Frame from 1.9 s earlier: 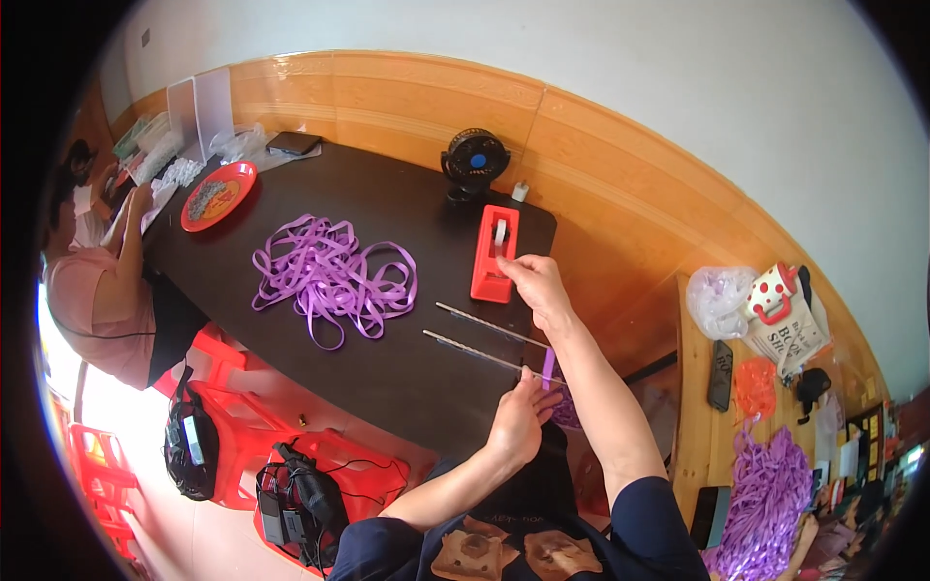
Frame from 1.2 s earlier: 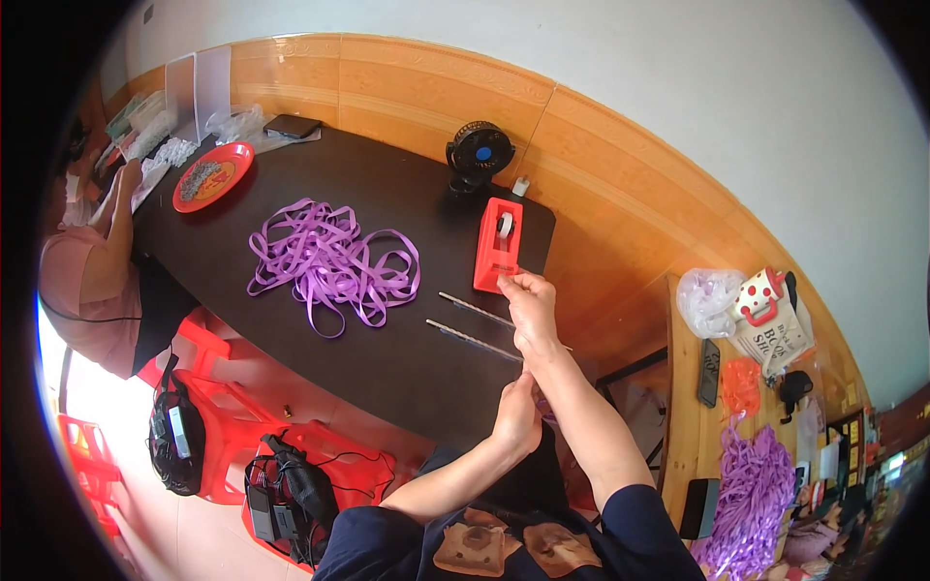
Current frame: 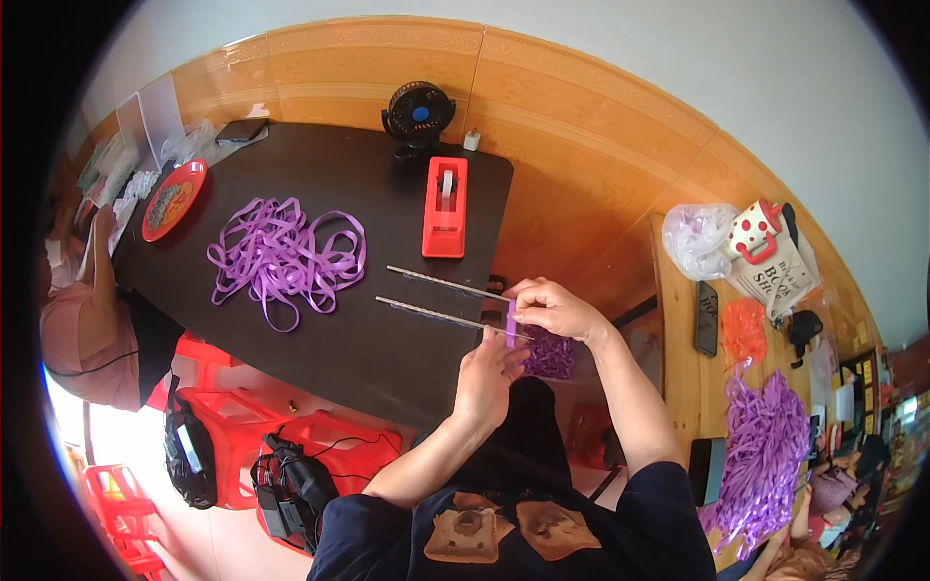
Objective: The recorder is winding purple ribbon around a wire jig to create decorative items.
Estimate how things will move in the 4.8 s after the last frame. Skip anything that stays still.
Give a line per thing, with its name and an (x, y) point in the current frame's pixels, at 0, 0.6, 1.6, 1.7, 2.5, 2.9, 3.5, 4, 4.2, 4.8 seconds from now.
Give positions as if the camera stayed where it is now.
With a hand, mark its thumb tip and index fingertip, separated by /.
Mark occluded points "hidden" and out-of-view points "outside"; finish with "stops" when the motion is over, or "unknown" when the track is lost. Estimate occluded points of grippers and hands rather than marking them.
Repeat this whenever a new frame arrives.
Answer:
right hand: (515, 320)/(522, 325) (515, 318)/(530, 322) (520, 324)/(515, 325) (518, 324)/(512, 324) (525, 317)/(516, 289) (518, 316)/(519, 278) (514, 315)/(502, 281) (540, 299)/(506, 274) (516, 311)/(501, 274) (511, 317)/(495, 280)

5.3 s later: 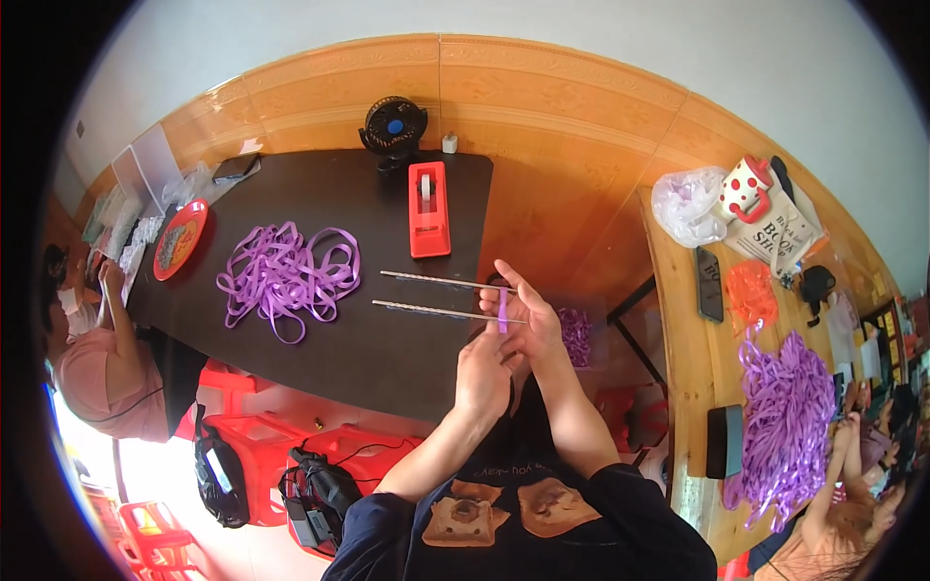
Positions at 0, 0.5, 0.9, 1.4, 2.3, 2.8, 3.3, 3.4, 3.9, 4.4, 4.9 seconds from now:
purple ribbon loop: (503, 311) (585, 308) hidden hidden hidden hidden hidden hidden hidden hidden hidden
purple ribbon loop: hidden hidden hidden (361, 305) (546, 389) (627, 420) (594, 433) (591, 428) (513, 433) (544, 381) (526, 310)
tangled pile of purple ribbons: (286, 275) (286, 275) (286, 275) (286, 275) (306, 294) stops
left hand: (491, 327)/(510, 324) (413, 333)/(413, 321) (337, 277)/(335, 276) (343, 279)/(357, 268) (288, 269)/(281, 271) (428, 364)/(427, 348) (542, 460)/(549, 457) (523, 450)/(531, 446) (519, 441)/(526, 433) (532, 400)/(541, 395) (524, 336)/(533, 335)
right hand: (526, 289)/(502, 268) (591, 298)/(591, 285) (566, 314)/(564, 304) (381, 318)/(362, 297) (657, 392)/(610, 372) (720, 417)/(674, 394) (713, 425)/(671, 418) (703, 422)/(674, 407) (543, 447)/(534, 402) (559, 366)/(555, 357) (534, 285)/(528, 275)

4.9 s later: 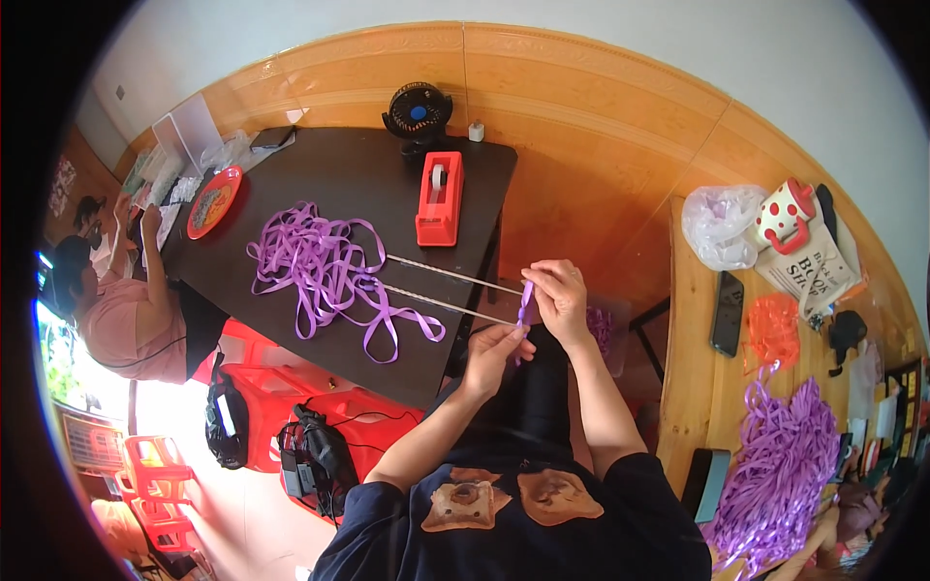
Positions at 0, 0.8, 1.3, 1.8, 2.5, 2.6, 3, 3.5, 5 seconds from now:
purple ribbon loop: (525, 308) (507, 348) (492, 357) (491, 359) (493, 358) (492, 362) (493, 363) (499, 351) (507, 324)
left hand: (520, 333)/(530, 334) (495, 401)/(506, 400) (459, 431)/(475, 429) (472, 412)/(477, 408) (468, 438)/(463, 433) (472, 426)/(467, 420) (489, 379)/(495, 374) (500, 330)/(515, 329) (448, 390)/(475, 354)
right hand: (536, 284)/(529, 273) (493, 365)/(493, 363) (476, 412)/(469, 414) (462, 442)/(461, 446) (461, 446)/(459, 446) (460, 447)/(458, 446) (466, 455)/(462, 454) (475, 452)/(472, 450) (517, 294)/(512, 294)

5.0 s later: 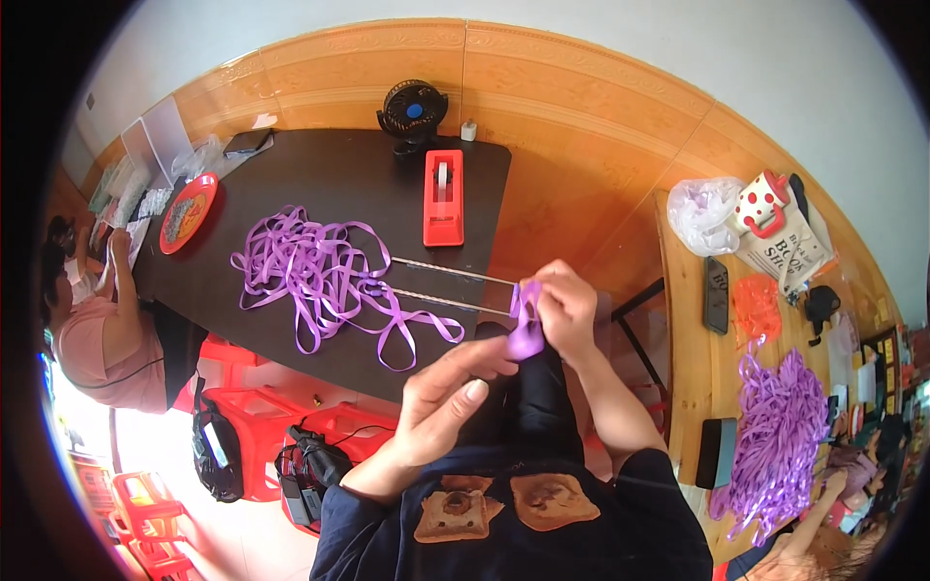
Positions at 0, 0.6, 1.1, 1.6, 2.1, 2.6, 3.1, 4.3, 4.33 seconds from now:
purple ribbon loop: (525, 320) (514, 278) (515, 304) (524, 338) (508, 365) (508, 362) (511, 355) (559, 365) (559, 365)
left hand: (496, 389)/(515, 350) (515, 342)/(519, 331) (514, 317)/(507, 295) (500, 338)/(518, 333) (513, 331)/(520, 324) (509, 319)/(511, 310) (517, 310)/(509, 300) (551, 369)/(552, 365) (549, 369)/(550, 365)
right hand: (532, 289)/(528, 290) (515, 257)/(511, 265) (517, 277)/(512, 281) (509, 378)/(512, 371) (503, 415)/(500, 408) (504, 413)/(501, 403) (507, 407)/(504, 397) (566, 359)/(561, 364) (565, 361)/(560, 367)

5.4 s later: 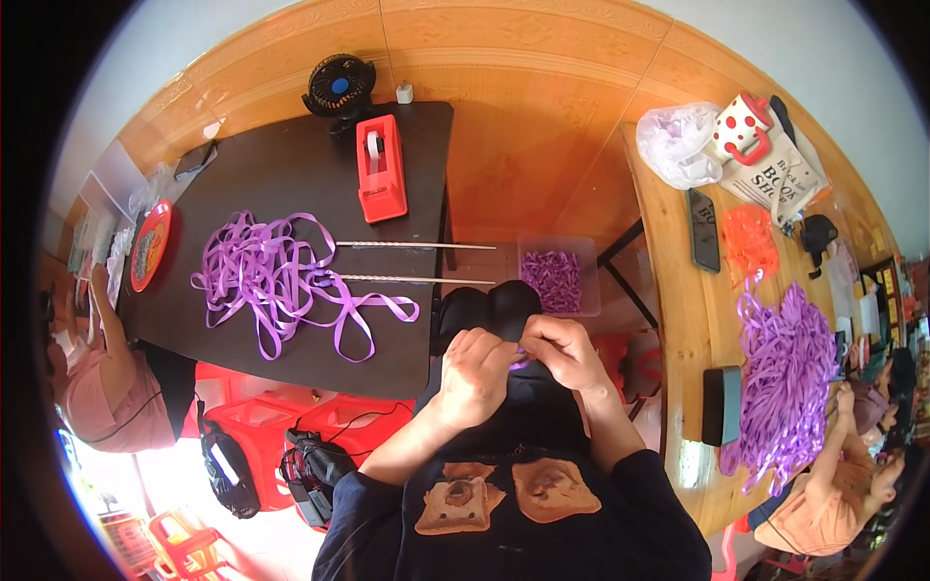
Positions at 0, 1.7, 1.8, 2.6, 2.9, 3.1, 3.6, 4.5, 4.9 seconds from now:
purple ribbon loop: (519, 357) (512, 291) (511, 286) (484, 249) (486, 273) (483, 295) (470, 328) stops
left hand: (513, 358)/(514, 350) (515, 316)/(519, 310) (513, 312)/(517, 307) (498, 295)/(499, 288) (487, 293)/(488, 285) (490, 329)/(492, 322) (473, 377)/(474, 371) (473, 373)/(474, 369) (470, 375)/(468, 375)
right hand: (525, 347)/(529, 352) (520, 253)/(519, 245) (517, 248)/(516, 240) (464, 219)/(467, 211) (466, 253)/(471, 249) (471, 309)/(472, 310) (468, 415)/(465, 412) (465, 424)/(468, 423) (498, 368)/(498, 363)

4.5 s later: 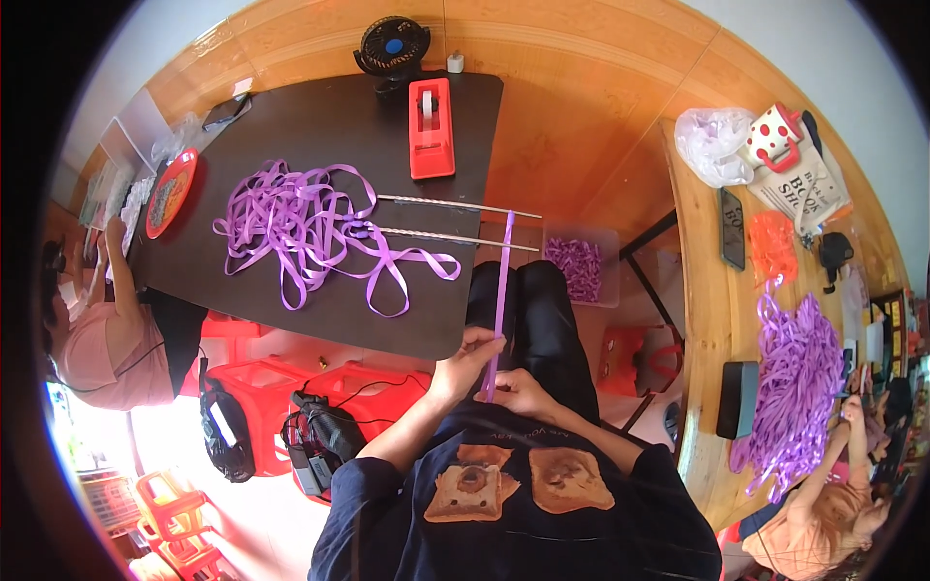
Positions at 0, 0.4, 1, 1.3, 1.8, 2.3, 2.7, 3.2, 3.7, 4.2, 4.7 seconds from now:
purple ribbon loop: (501, 301) (502, 295) (503, 292) (509, 276) (513, 210) (511, 255) (506, 253) (505, 270) (507, 266) (512, 219) (508, 232)
left hand: (500, 344)/(500, 341) (497, 346)/(495, 346) (496, 353)/(496, 355) (483, 338)/(499, 338) (513, 288)/(526, 285) (511, 246)/(512, 230) (506, 279)/(517, 277) (498, 325)/(511, 329) (502, 343)/(511, 347) (515, 304)/(516, 285) (511, 238)/(500, 222)
right hand: (482, 399)/(485, 398) (523, 343)/(523, 337) (502, 328)/(496, 314) (527, 271)/(514, 245) (512, 170)/(510, 179) (502, 258)/(492, 256) (508, 310)/(508, 319) (518, 321)/(509, 303) (507, 311)/(502, 299) (518, 199)/(519, 197) (501, 209)/(506, 219)

